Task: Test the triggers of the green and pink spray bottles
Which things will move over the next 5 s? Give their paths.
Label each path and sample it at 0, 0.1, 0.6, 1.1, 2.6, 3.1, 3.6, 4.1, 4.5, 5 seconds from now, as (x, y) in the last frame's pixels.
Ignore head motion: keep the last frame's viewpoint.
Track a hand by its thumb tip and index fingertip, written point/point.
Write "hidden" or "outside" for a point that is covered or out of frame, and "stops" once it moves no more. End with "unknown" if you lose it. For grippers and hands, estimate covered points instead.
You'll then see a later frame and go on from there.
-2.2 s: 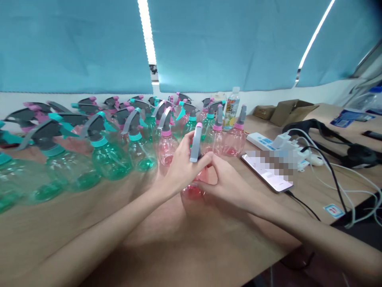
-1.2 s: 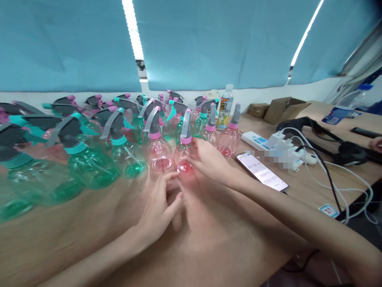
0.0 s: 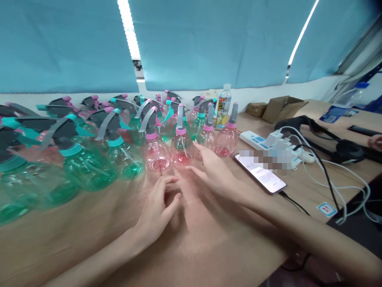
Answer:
pink spray bottle with gray head: (181, 144) (181, 144) (181, 144) (181, 144) (181, 144) (181, 144) (183, 151) (170, 204) (138, 216) (115, 215)
left hand: (177, 193)/(179, 183) (177, 192)/(180, 183) (179, 194)/(182, 189) (180, 196)/(184, 197) (176, 190)/(181, 188) (162, 174)/(165, 168) (160, 200)/(166, 195) (177, 190)/(161, 152) (152, 191)/(156, 167) (126, 189)/(129, 184)
right hand: (191, 167)/(191, 144) (196, 177)/(196, 156) (214, 205)/(209, 187) (233, 185)/(230, 172) (213, 191)/(214, 176) (177, 146)/(189, 127) (178, 145)/(187, 143) (163, 208)/(177, 190) (121, 254)/(135, 199) (172, 213)/(170, 187)

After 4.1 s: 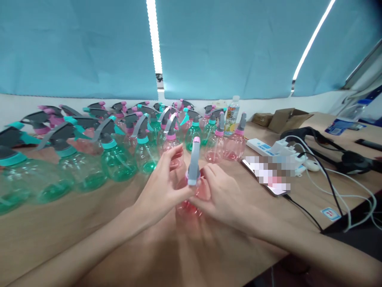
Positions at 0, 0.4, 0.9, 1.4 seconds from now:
pink spray bottle with gray head: (192, 188) (168, 194) (150, 192) (149, 191)
left hand: (197, 178)/(184, 147) (178, 176)/(180, 158) (156, 174)/(158, 171) (156, 173)/(158, 174)
right hand: (185, 192)/(194, 181) (153, 223)/(162, 184) (186, 204)/(183, 182) (186, 208)/(182, 181)

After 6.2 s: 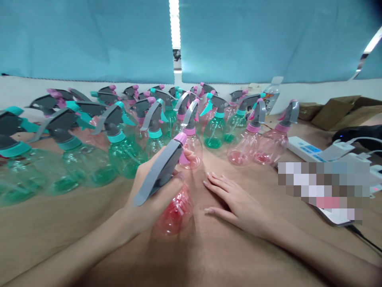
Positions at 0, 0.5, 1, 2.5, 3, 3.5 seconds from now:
pink spray bottle with gray head: (172, 197) (173, 198) (172, 198) (165, 204) (169, 198) hidden

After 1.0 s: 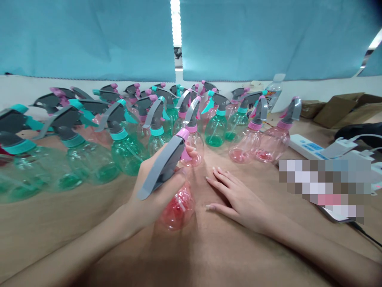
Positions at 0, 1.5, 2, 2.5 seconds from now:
pink spray bottle with gray head: (174, 194) (168, 199) (172, 194) hidden
left hand: (187, 171)/(188, 164) (182, 175)/(183, 173) (183, 173)/(185, 162) unknown

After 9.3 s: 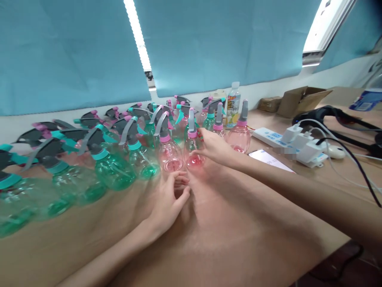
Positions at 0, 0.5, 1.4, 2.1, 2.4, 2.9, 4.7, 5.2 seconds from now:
pink spray bottle with gray head: (218, 132) (218, 132) (216, 139) (212, 181) (178, 200) (133, 206) (129, 210) (130, 209)
left hand: (188, 187)/(186, 177) (197, 191)/(196, 183) (205, 173)/(204, 165) (222, 181)/(207, 151) (195, 177)/(190, 156) (141, 180)/(145, 158) (138, 189)/(140, 186) unknown
right hand: (193, 153)/(194, 136) (194, 150)/(193, 130) (209, 136)/(218, 126) (205, 188)/(208, 175) (168, 221)/(170, 192) (151, 220)/(155, 190) (173, 214)/(171, 191) (173, 213)/(173, 189)

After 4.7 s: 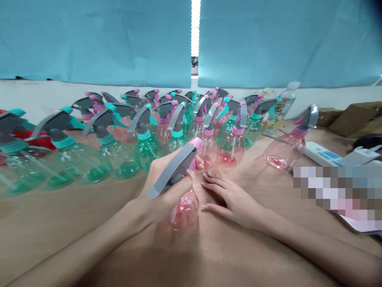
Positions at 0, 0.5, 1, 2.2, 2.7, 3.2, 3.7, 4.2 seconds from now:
pink spray bottle with gray head: (181, 198) (181, 196) (181, 194) hidden hidden (183, 196) (198, 190) (196, 193)
right hand: (204, 209)/(201, 184) (204, 209)/(202, 183) (204, 209)/(202, 183) (204, 208)/(200, 184) (204, 208)/(200, 184) (204, 208)/(200, 184) (213, 204)/(207, 184) (213, 204)/(208, 184)

